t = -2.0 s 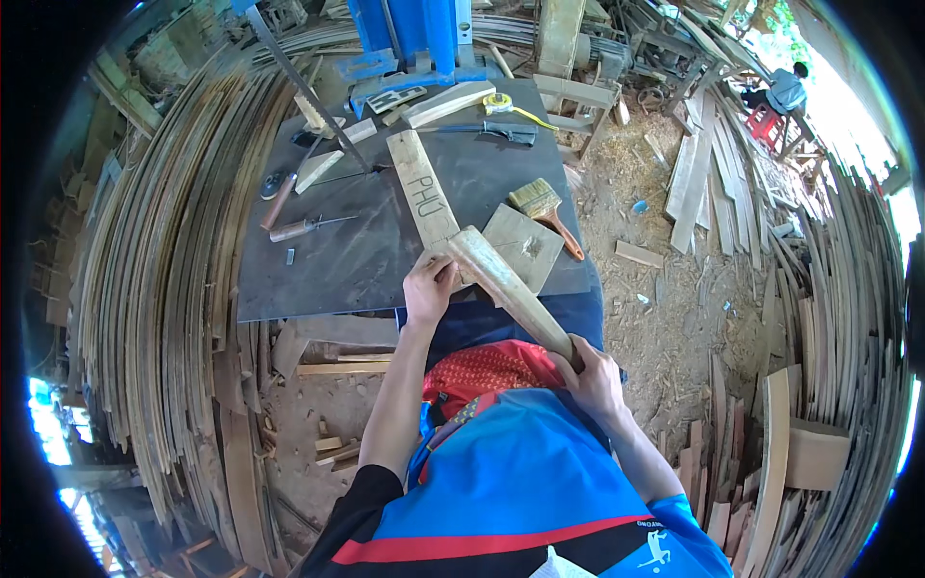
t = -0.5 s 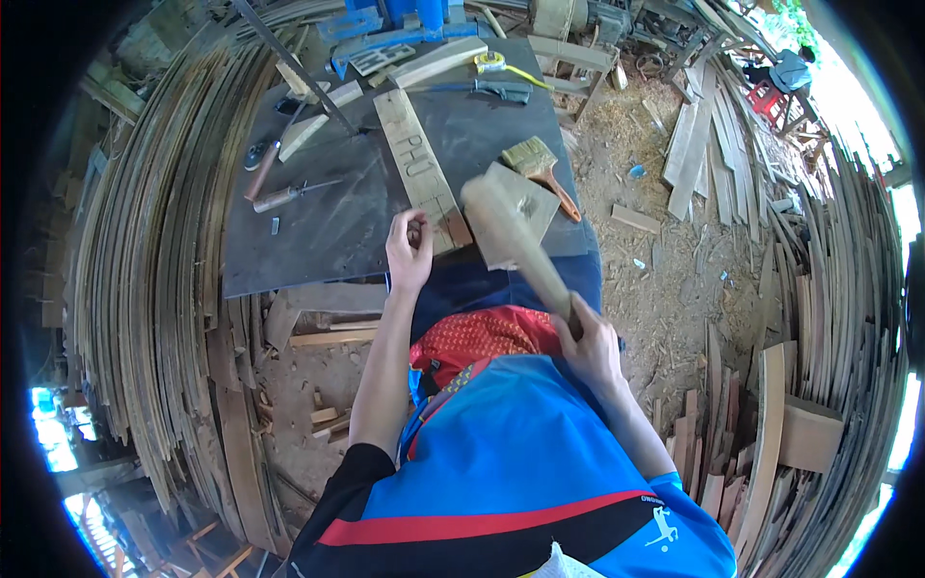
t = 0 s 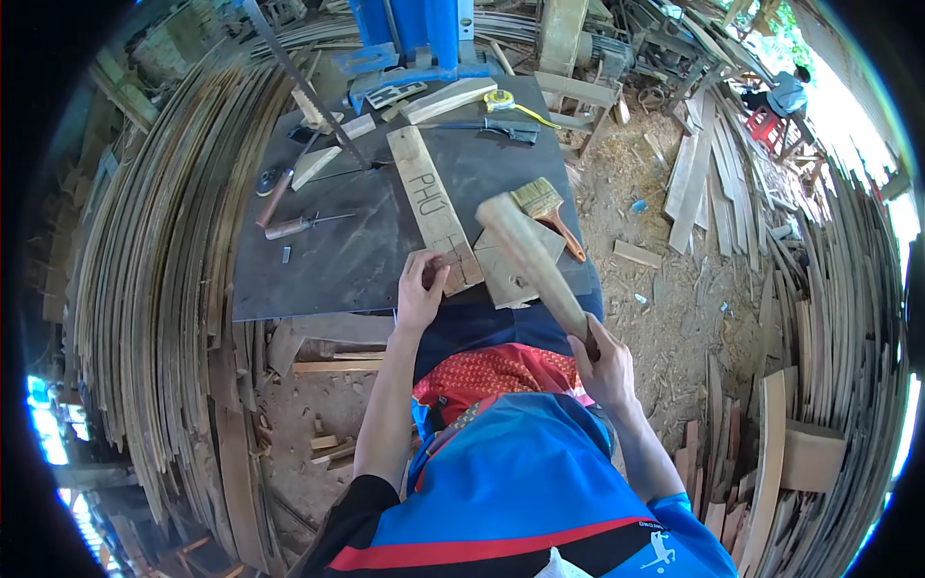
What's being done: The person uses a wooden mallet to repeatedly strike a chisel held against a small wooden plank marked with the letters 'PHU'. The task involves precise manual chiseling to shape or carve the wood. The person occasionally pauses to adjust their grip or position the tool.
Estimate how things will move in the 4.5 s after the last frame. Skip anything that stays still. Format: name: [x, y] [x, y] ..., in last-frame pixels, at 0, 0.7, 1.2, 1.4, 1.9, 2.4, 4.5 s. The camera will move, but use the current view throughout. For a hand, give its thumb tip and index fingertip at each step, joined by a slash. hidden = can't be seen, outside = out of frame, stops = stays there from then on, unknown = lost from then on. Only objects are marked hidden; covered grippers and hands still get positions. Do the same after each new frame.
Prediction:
right hand: [570, 340]/[580, 314] [574, 340]/[582, 325] [566, 341]/[576, 327] [566, 339]/[575, 326] [565, 338]/[573, 330] stops

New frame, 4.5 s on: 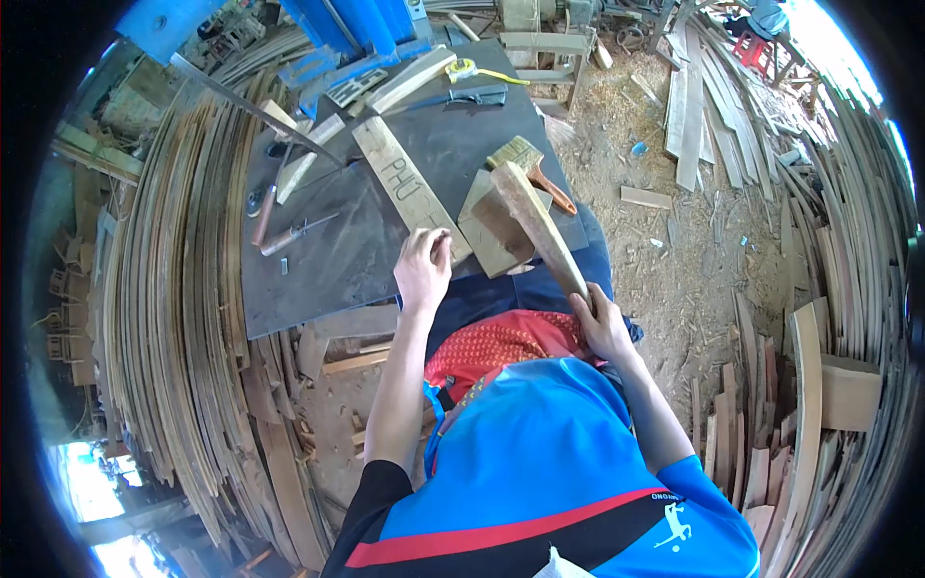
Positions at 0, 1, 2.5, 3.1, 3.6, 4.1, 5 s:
wooden mallet (long wooden club): [542, 230] [546, 228] [515, 251] [506, 254] [518, 250] [542, 225] [552, 240]
small metal chisel: [445, 237] [442, 229] [445, 231] [426, 237] hidden hidden [443, 238]
left hand: [447, 237]/[445, 234] [443, 229]/[442, 227] [450, 235]/[447, 231] [430, 241]/[428, 233] [446, 256]/[433, 261] [465, 261]/[429, 241] [443, 239]/[439, 234]
right hand: [574, 296]/[579, 290] [577, 296]/[580, 290] [576, 314]/[582, 283] [570, 312]/[577, 281] [577, 312]/[583, 283] [581, 302]/[591, 275] [593, 308]/[603, 284]

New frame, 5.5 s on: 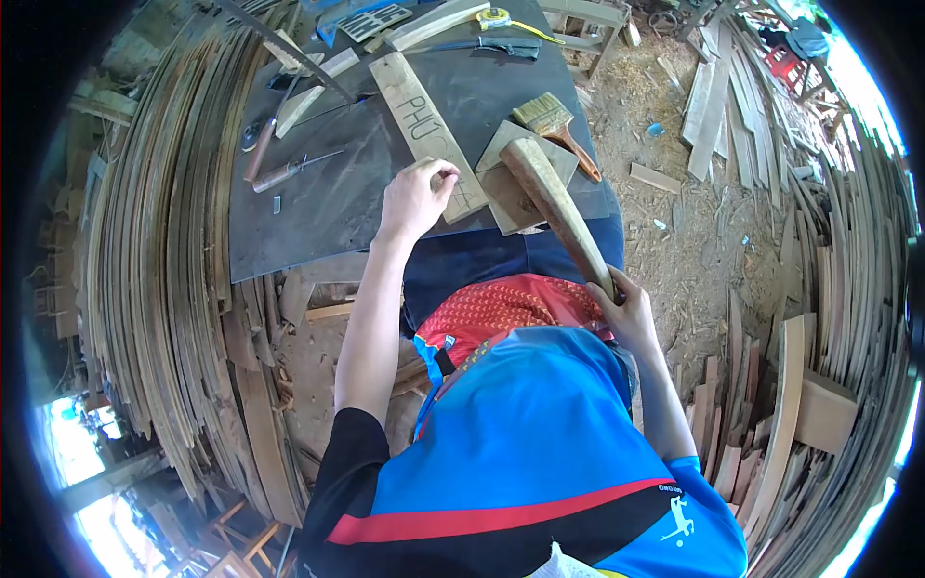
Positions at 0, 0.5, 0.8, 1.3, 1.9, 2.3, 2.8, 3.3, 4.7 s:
wooden mallet (long wooden club): [561, 214] [557, 215] [558, 216] [557, 215] [559, 216] [556, 217] [555, 217] [555, 215] [539, 211]
left hand: [453, 176]/[453, 173] [459, 177]/[461, 172] [454, 175]/[456, 165] [446, 178]/[440, 155] [455, 177]/[452, 142] [453, 178]/[454, 146] [455, 179]/[455, 159] [459, 180]/[445, 141] [458, 184]/[404, 144]

